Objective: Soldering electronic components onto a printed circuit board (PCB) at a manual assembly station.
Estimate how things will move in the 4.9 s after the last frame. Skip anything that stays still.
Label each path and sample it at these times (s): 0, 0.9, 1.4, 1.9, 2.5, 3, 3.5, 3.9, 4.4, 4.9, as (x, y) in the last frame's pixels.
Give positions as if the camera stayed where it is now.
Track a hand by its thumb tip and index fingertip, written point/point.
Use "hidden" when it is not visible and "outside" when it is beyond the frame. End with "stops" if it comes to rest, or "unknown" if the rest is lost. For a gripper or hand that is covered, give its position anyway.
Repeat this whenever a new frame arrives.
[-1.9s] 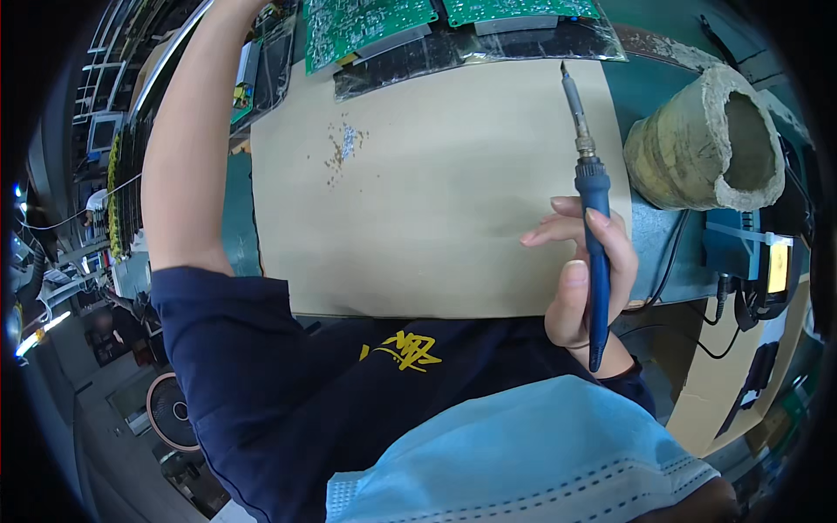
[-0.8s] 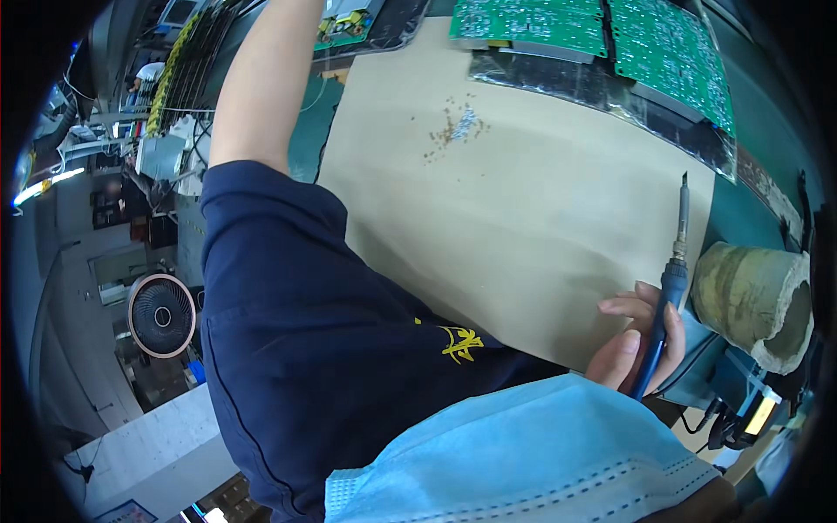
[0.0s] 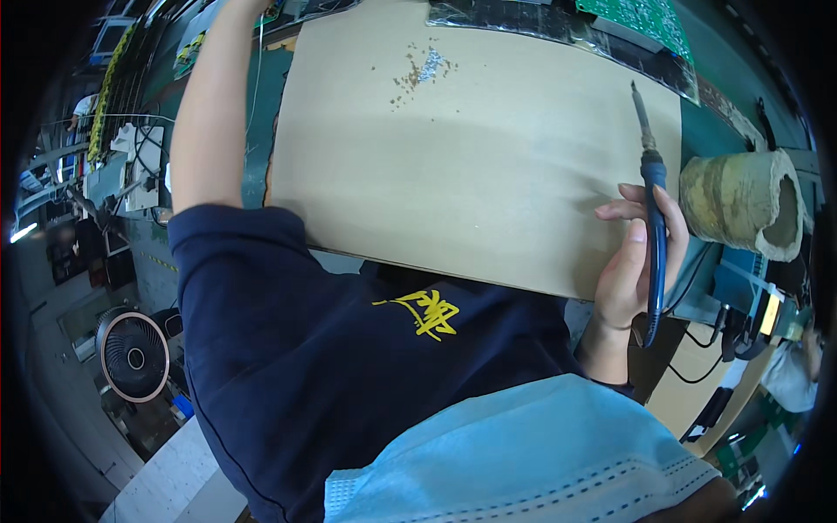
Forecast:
blue-handled soldering iron: (654, 183) (740, 308) (611, 140) (514, 111) (504, 117) (503, 124) (498, 126) (498, 125) (511, 127) (624, 164)
thin silver solder wire: (137, 116) (221, 114) (197, 120) (229, 113) (235, 118) (238, 117) (233, 120) (232, 120) (221, 119) (249, 112)
green circuit board with heatsink: hidden (539, 183) (504, 180) (501, 182) (498, 184) (496, 183) (498, 186) (499, 187) (506, 187) (484, 152)
left hand: outside (509, 159)/(505, 175) (434, 107)/(432, 103) (401, 65)/(394, 66) (400, 76)/(395, 76) (404, 82)/(396, 81) (410, 84)/(401, 85) (405, 84)/(398, 84) (399, 83)/(393, 82) (83, 284)/(83, 253)
right hand: (637, 223)/(659, 184) (703, 349)/(735, 321) (681, 185)/(639, 130) (560, 159)/(525, 110) (549, 157)/(512, 117) (549, 163)/(506, 120) (538, 159)/(504, 128) (540, 158)/(504, 123) (569, 170)/(520, 125) (660, 238)/(639, 170)

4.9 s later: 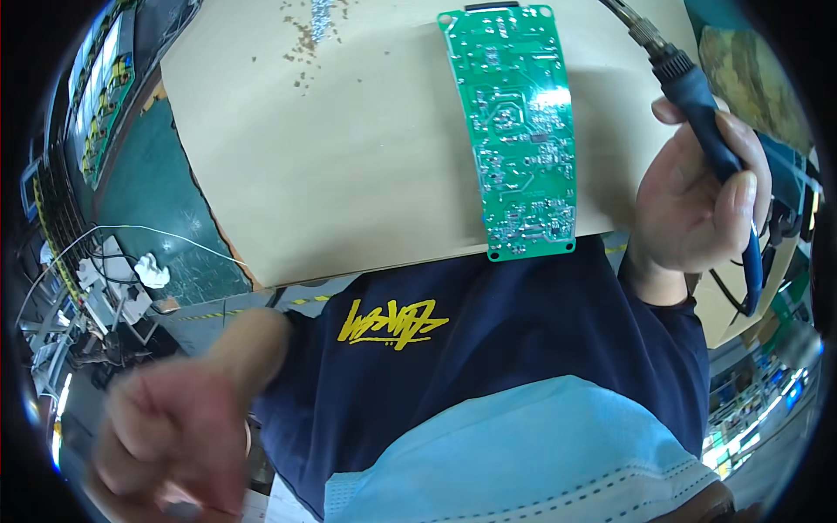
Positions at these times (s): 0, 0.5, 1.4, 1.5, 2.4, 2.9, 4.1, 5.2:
blue-handled soldering iron: (689, 94) (654, 61) (680, 96) (685, 121) (657, 198) (655, 197) (653, 188) hidden
thin silver solder wire: (163, 233) (175, 219) (199, 289) (207, 277) (187, 155) (204, 165) stops
green circuit board with heatsink: (518, 133) (518, 133) (518, 133) (490, 109) (500, 75) stops
left hand: outside outside (489, 272)/(496, 183) (488, 242)/(503, 177) (445, 49)/(444, 36) (467, 66)/(471, 55) (489, 65)/(491, 52) (480, 73)/(486, 61)
right hand: (746, 204)/(712, 106) (734, 160)/(694, 69) (753, 200)/(716, 104) (754, 232)/(720, 132) (692, 332)/(682, 247) (686, 331)/(675, 250) (691, 316)/(675, 236) unknown

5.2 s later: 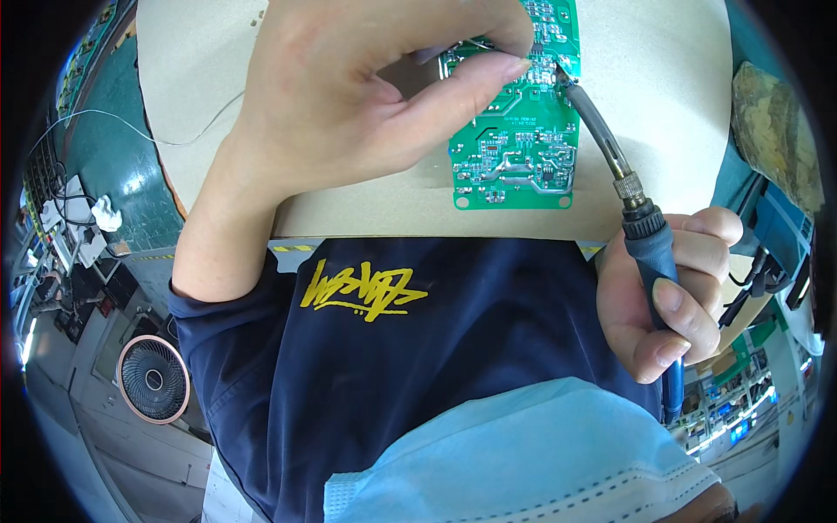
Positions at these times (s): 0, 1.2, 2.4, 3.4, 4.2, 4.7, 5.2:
blue-handled soldering iron: hidden (643, 246) (710, 97) (748, 144) (730, 116) (719, 93) (701, 84)
thin silver solder wire: (144, 135) (145, 137) (119, 218) hidden hidden hidden (51, 179)
green circuit board with heatsink: (522, 81) (522, 81) (505, 67) hidden hidden hidden hidden
left hand: (493, 62)/(507, 50) (488, 56)/(493, 47) outside/(396, 0) unknown

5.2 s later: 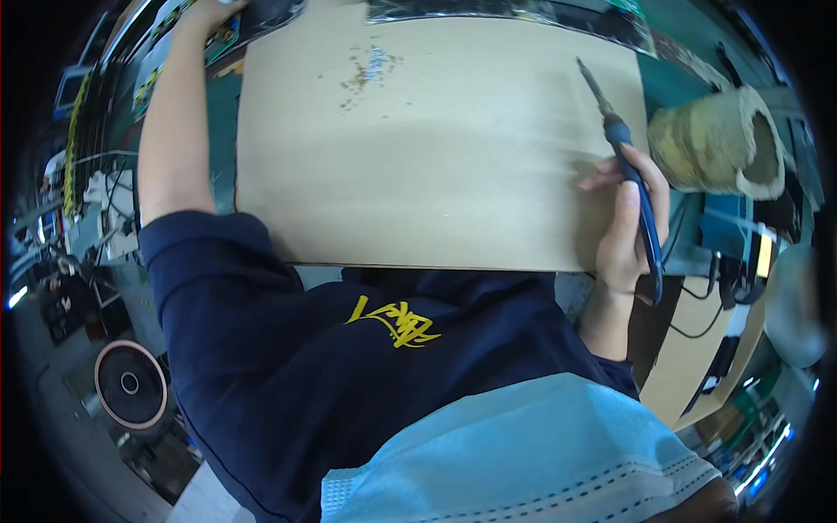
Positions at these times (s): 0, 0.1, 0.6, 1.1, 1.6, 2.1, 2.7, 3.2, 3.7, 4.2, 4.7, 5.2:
blue-handled soldering iron: (619, 139) (620, 140) (614, 140) (592, 135) (520, 103) (542, 87) (478, 102) (490, 102) (488, 103) (485, 103) (486, 104) (535, 110)
thin silver solder wire: (111, 153) (102, 153) (94, 165) (173, 208) (176, 169) (189, 168) (207, 159) (208, 158) (210, 156) (209, 156) (209, 158) (205, 149)
green circuit board with heatsink: (222, 39) (221, 43) (224, 65) (487, 165) (482, 189) (488, 190) (478, 194) (478, 192) (473, 189) (464, 186) (456, 183) (456, 174)
left hand: (240, 6)/(212, 18) (248, 11)/(216, 18) (184, 53)/(179, 84) (466, 165)/(465, 189) (448, 205)/(427, 220) (351, 67)/(352, 66) (361, 86)/(354, 85) (364, 90)/(360, 89) (371, 84)/(368, 83) (368, 86)/(367, 85) (369, 87)/(366, 87) (390, 121)/(379, 95)
right hand: (624, 183)/(622, 145) (624, 184)/(623, 145) (626, 182)/(620, 144) (614, 190)/(605, 141) (553, 152)/(538, 102) (630, 113)/(564, 72) (542, 119)/(488, 90) (556, 129)/(501, 95) (556, 130)/(498, 101) (551, 129)/(493, 101) (549, 127)/(495, 98) (614, 160)/(547, 95)

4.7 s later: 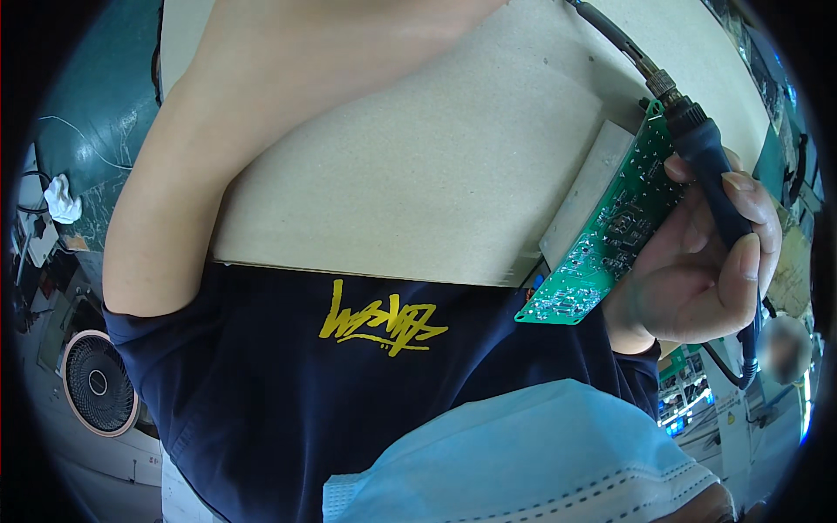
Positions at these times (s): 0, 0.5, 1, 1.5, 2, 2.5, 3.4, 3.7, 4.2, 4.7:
blue-handled soldering iron: (696, 141) (747, 222) (718, 276) (676, 309) (677, 306) (678, 307) (673, 311) (672, 309) (675, 316) (742, 260)
thin silver solder wire: (84, 139) (55, 153) (167, 174) (275, 239) (308, 235) (315, 231) (320, 234) (308, 226) (302, 220) (215, 243)
green circuit board with heatsink: (609, 225) (629, 230) (614, 156) (649, 197) (649, 197) (649, 197) (649, 197) (649, 197) (649, 197) (650, 189)
left hand: outside (549, 71)/(532, 2) (518, 283)/(593, 252) (623, 161)/(649, 163) (630, 165)/(663, 175) (640, 170)/(672, 180) (630, 168)/(660, 180) (622, 163)/(654, 177) (621, 153)/(651, 158) (585, 93)/(617, 113)
right hand: (752, 269)/(727, 168) (761, 338)/(777, 251) (719, 359)/(734, 315) (673, 390)/(686, 347) (678, 384)/(688, 341) (679, 382)/(687, 340) (663, 391)/(676, 349) (665, 392)/(669, 348) (663, 391)/(676, 353) (704, 354)/(743, 261)

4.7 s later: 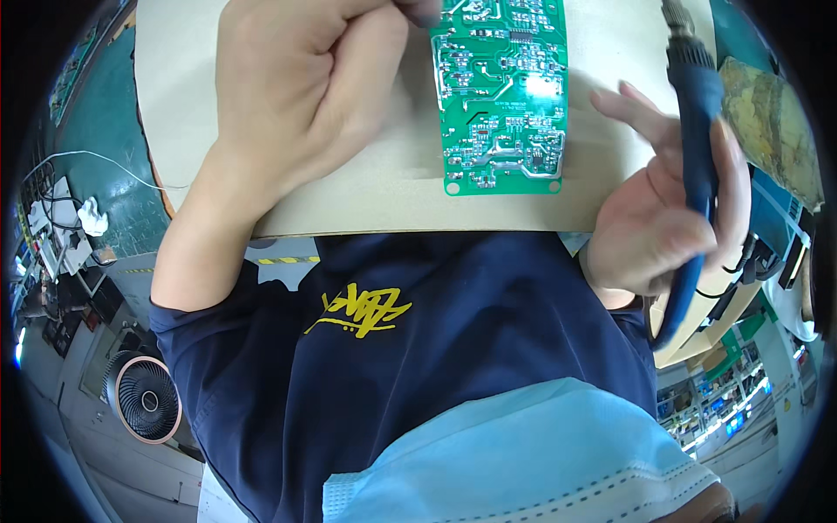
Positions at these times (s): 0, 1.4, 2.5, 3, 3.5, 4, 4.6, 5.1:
blue-handled soldering iron: (694, 92) (726, 109) (716, 92) (709, 83) (690, 71) (798, 279) (794, 237) outside
thin silver solder wire: (118, 165) hidden hidden hidden hidden (45, 219) (54, 181) (60, 165)
green circuit board with heatsink: hidden hidden hidden hidden hidden (394, 43) (480, 85) (469, 78)
right hand: (700, 265)/(706, 104) (706, 204)/(716, 122) (723, 205)/(718, 113) (723, 189)/(709, 98) (706, 159)/(690, 79) (733, 328)/(791, 289) (753, 366)/(803, 271) unknown

